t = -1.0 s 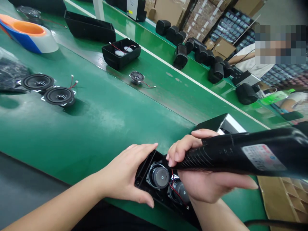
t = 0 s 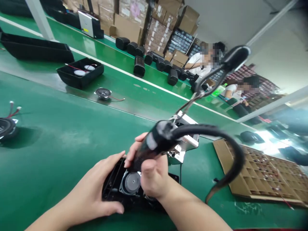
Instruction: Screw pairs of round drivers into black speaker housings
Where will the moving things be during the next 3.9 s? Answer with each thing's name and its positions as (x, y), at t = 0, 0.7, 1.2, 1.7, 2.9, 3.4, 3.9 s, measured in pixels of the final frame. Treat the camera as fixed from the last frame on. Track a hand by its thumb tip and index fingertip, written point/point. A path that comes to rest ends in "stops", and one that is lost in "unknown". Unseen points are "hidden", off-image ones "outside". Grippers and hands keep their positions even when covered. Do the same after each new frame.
black electric screwdriver: (153, 144) (232, 132) (231, 134) (195, 181) outside (120, 224) (276, 228)
black speaker housing: (132, 187) (140, 185) (142, 186) (135, 187) (141, 187) (132, 179) (125, 172)
right hand: (147, 173)/(141, 141) (241, 135)/(211, 123) (238, 141)/(207, 120) (208, 170)/(189, 146) outside/(100, 226) outside/(98, 194) unknown

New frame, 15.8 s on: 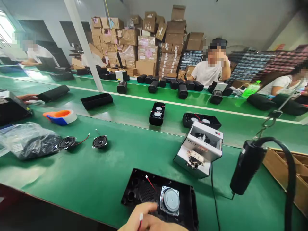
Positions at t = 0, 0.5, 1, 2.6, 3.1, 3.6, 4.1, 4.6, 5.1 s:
black electric screwdriver: (247, 167) (247, 167) (247, 167) (247, 167) (245, 164) (249, 130) (222, 122) (218, 123) (220, 148)
black speaker housing: (161, 199) (159, 199) (157, 200) (157, 194) (153, 189) (149, 184) stops
round speaker driver: hidden hidden hidden (148, 195) (148, 186) hidden hidden hidden hidden

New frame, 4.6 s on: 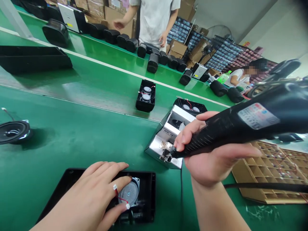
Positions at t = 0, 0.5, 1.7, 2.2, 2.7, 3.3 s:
black electric screwdriver: (236, 125) (240, 189) (180, 167) (171, 171) hidden (248, 125)
black speaker housing: (101, 198) (104, 193) (105, 198) (105, 193) (104, 195) (103, 195)
left hand: (121, 195)/(131, 181) (120, 201)/(132, 183) (119, 202)/(132, 190) (124, 199)/(131, 186) (122, 201)/(131, 188) (121, 200)/(132, 185)
right hand: (264, 142)/(199, 118) (286, 163)/(230, 140) (207, 199)/(154, 146) (170, 224)/(141, 164) unknown

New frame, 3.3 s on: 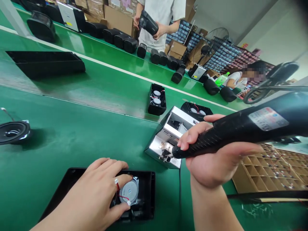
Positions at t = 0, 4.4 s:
black electric screwdriver: (241, 128) (211, 181)
black speaker housing: (103, 194) (113, 203)
left hand: (121, 199)/(132, 185) (82, 188)/(97, 164)

